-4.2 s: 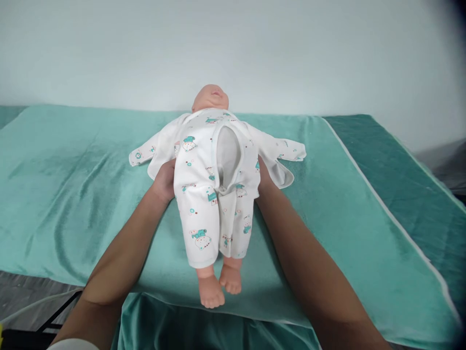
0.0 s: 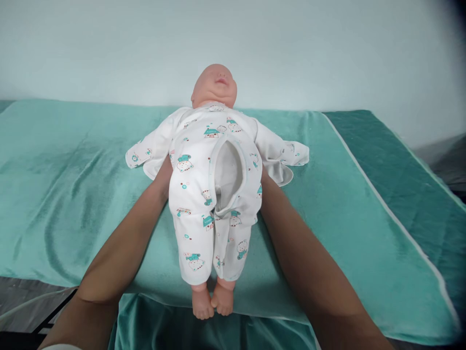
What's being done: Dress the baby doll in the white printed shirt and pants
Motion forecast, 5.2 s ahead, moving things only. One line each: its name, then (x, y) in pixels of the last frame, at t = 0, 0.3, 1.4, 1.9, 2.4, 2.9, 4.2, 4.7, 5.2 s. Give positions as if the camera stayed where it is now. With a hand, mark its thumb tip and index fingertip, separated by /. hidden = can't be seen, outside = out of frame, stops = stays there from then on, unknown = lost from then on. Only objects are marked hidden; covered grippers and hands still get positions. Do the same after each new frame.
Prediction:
baby doll: hidden (214, 92) (210, 101) stops
white printed baby pants: hidden (213, 191) (214, 193) (214, 194) (213, 194) (213, 192) (207, 198) (208, 214) (209, 224)
white printed baby shirt: hidden (267, 144) (264, 153) stops

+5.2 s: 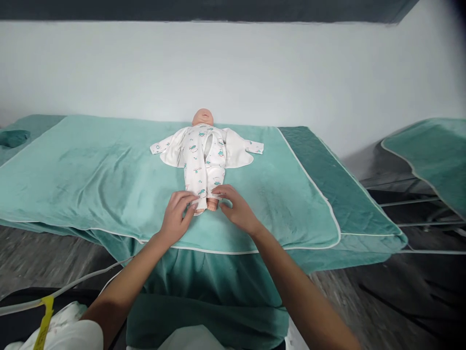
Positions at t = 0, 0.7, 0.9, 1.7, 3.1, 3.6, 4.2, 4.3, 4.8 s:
left hand: (195, 205)/(199, 200) (216, 197)/(212, 197) (216, 197)/(213, 197) (214, 203)/(213, 209) (200, 127)/(198, 129) (192, 130)/(195, 128) (189, 165)/(193, 159) (191, 171)/(195, 164) (194, 169)/(194, 160)
right hand: (221, 205)/(212, 197) (225, 197)/(226, 197) (225, 197)/(227, 197) (227, 211)/(231, 215) (209, 126)/(213, 129) (209, 126)/(210, 125) (220, 150)/(218, 143) (218, 162)/(216, 155) (216, 170)/(212, 168)

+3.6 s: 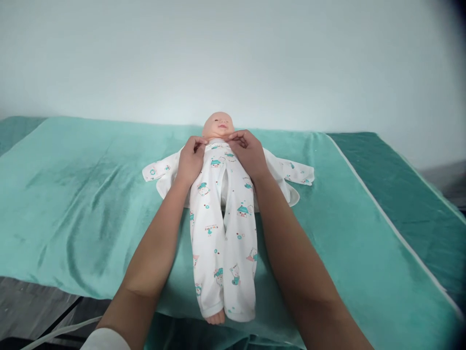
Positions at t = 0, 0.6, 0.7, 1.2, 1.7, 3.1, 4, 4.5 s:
white printed baby pants: (223, 224) (223, 230) (223, 230) (221, 222) (219, 226) (217, 252) stops
white printed baby shirt: (274, 170) (274, 170) (274, 170) (265, 174) (266, 179) (240, 189) (220, 177) (217, 183)
left hand: (202, 147)/(206, 145) (196, 202)/(202, 191) (199, 211)/(204, 198) (204, 210)/(203, 194) (191, 208)/(194, 212) (168, 196)/(167, 187) (197, 175)/(194, 175) (201, 221)/(200, 226)
right hand: (229, 144)/(230, 141) (246, 187)/(242, 172) (242, 203)/(238, 187) (236, 211)/(230, 205) (241, 221)/(234, 218) (262, 158)/(251, 170) (229, 181)/(219, 164) (232, 178)/(223, 165)

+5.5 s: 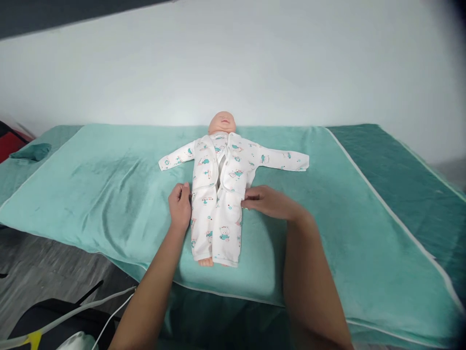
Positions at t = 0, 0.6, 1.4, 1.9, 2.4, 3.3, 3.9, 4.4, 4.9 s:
left hand: (187, 184)/(187, 198) (190, 184)/(185, 200) (195, 167)/(200, 161) (221, 148)/(230, 141) (221, 134)/(224, 136) (222, 130)/(222, 130) (223, 129)/(223, 129) (221, 130)/(221, 130) (218, 132)/(216, 127)
right hand: (242, 203)/(247, 210) (244, 200)/(244, 205) (229, 142)/(230, 142) (227, 143)/(225, 145) (228, 137)/(232, 144) (228, 128)/(227, 132) (223, 138)/(223, 137) (220, 141)/(219, 140) (219, 140)/(221, 139)

